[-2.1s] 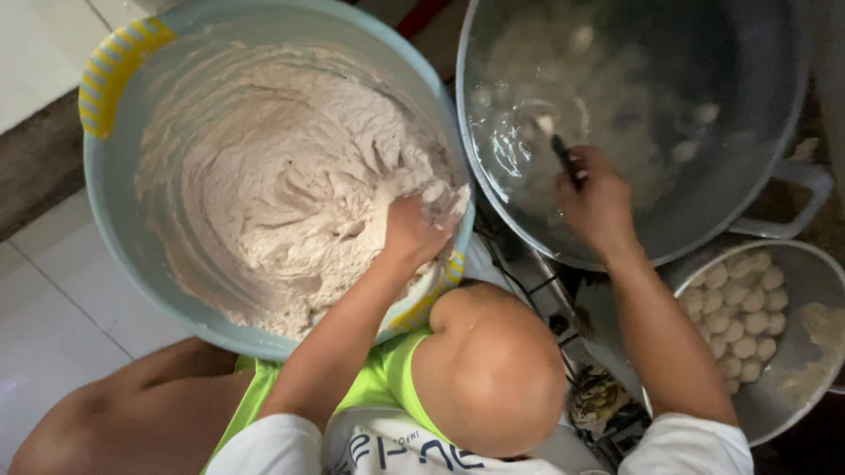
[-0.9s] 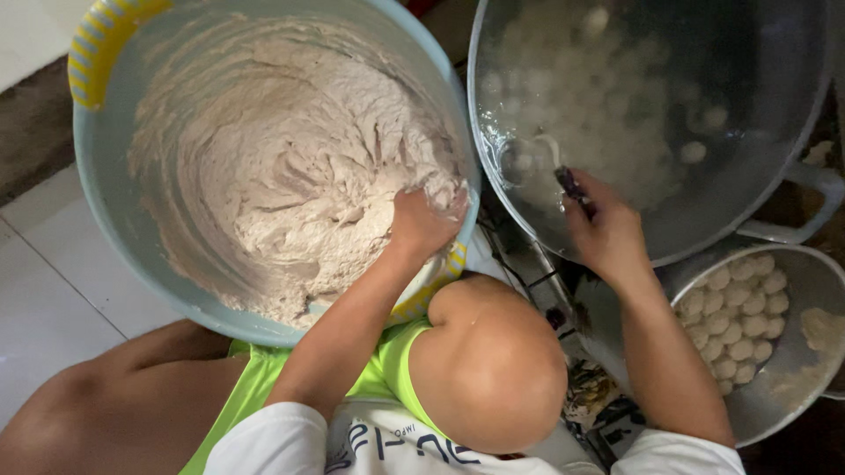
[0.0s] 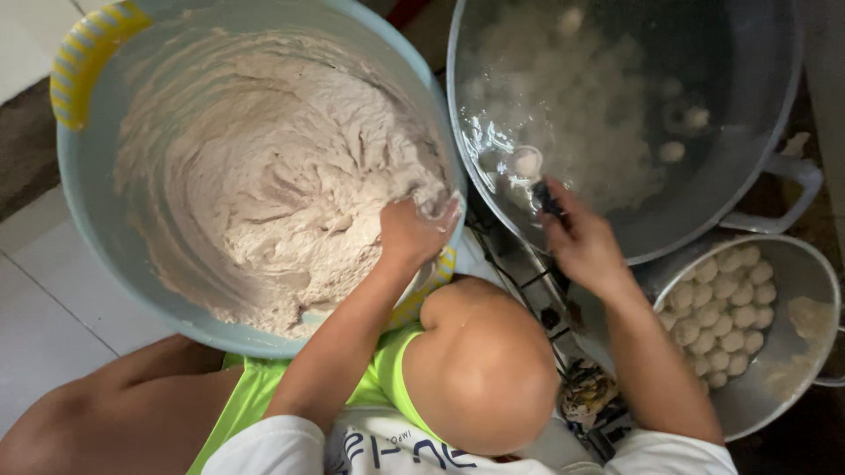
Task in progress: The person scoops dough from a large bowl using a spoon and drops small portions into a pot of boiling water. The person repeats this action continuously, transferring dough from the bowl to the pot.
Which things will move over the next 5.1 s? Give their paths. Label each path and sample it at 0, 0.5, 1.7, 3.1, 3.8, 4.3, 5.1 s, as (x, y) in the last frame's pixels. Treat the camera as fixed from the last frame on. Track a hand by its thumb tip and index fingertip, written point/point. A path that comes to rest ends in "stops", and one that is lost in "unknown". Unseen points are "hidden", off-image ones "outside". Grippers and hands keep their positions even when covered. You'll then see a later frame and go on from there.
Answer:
white spoon with dark handle: (539, 185) (483, 216) (484, 194) (546, 145) (479, 218) (543, 183) (492, 192)
left hand: (456, 202)/(430, 208) (464, 211)/(451, 197) (433, 203)/(418, 199) (446, 198)/(436, 193) (445, 214)/(420, 217) (447, 201)/(437, 193) (424, 221)/(396, 238)
right hand: (548, 222)/(548, 184) (508, 246)/(502, 209) (499, 227)/(496, 198) (548, 186)/(553, 158) (510, 244)/(498, 222) (551, 219)/(550, 194) (515, 216)/(501, 191)

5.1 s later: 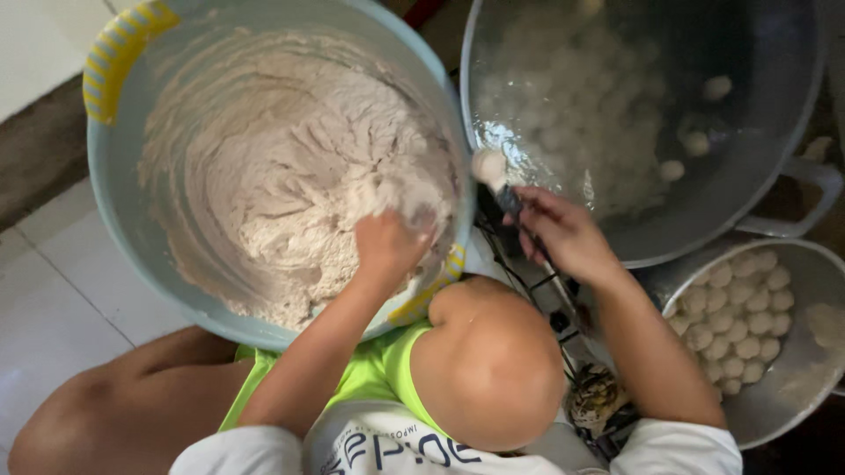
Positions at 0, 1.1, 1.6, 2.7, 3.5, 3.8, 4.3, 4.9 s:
white spoon with dark handle: (503, 191) (529, 182) (476, 221) (480, 222) (594, 171) (630, 180) (576, 170) (488, 214)
left hand: (435, 220)/(406, 236) (458, 192)/(447, 191) (463, 213)/(451, 205) (466, 212)/(459, 201) (249, 216)/(239, 218) (319, 276)/(311, 285) (421, 203)/(414, 197) (458, 215)/(451, 201)
right hand: (525, 215)/(512, 191) (544, 216)/(542, 190) (501, 247)/(491, 221) (504, 249)/(501, 223) (599, 203)/(609, 178) (628, 207)/(640, 183) (581, 208)/(588, 179) (510, 253)/(506, 212)

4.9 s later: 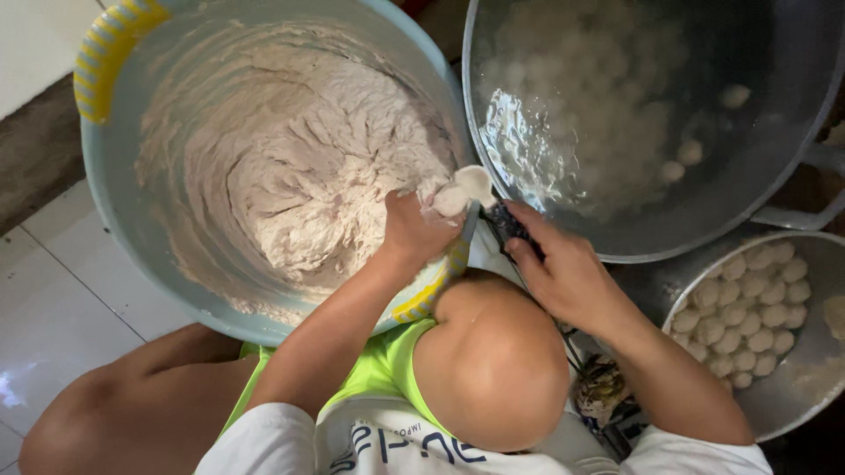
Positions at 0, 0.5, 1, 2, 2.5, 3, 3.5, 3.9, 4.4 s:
white spoon with dark handle: (492, 206) (485, 219) (533, 185) (550, 165) (575, 140) (490, 209) (541, 172) (516, 199) (482, 217)
left hand: (462, 206)/(455, 192) (442, 226)/(412, 239) (454, 190)/(437, 187) (441, 206)/(405, 220) (461, 194)/(439, 195) (470, 205)/(461, 190) (460, 193)/(425, 200) (464, 198)/(454, 194) (455, 211)/(438, 198)
right hand: (515, 246)/(511, 204) (510, 250)/(495, 220) (543, 220)/(541, 191) (557, 199)/(554, 167) (582, 175)/(595, 147) (519, 242)/(513, 211) (552, 205)/(553, 176) (542, 226)/(535, 199) (510, 243)/(496, 214)

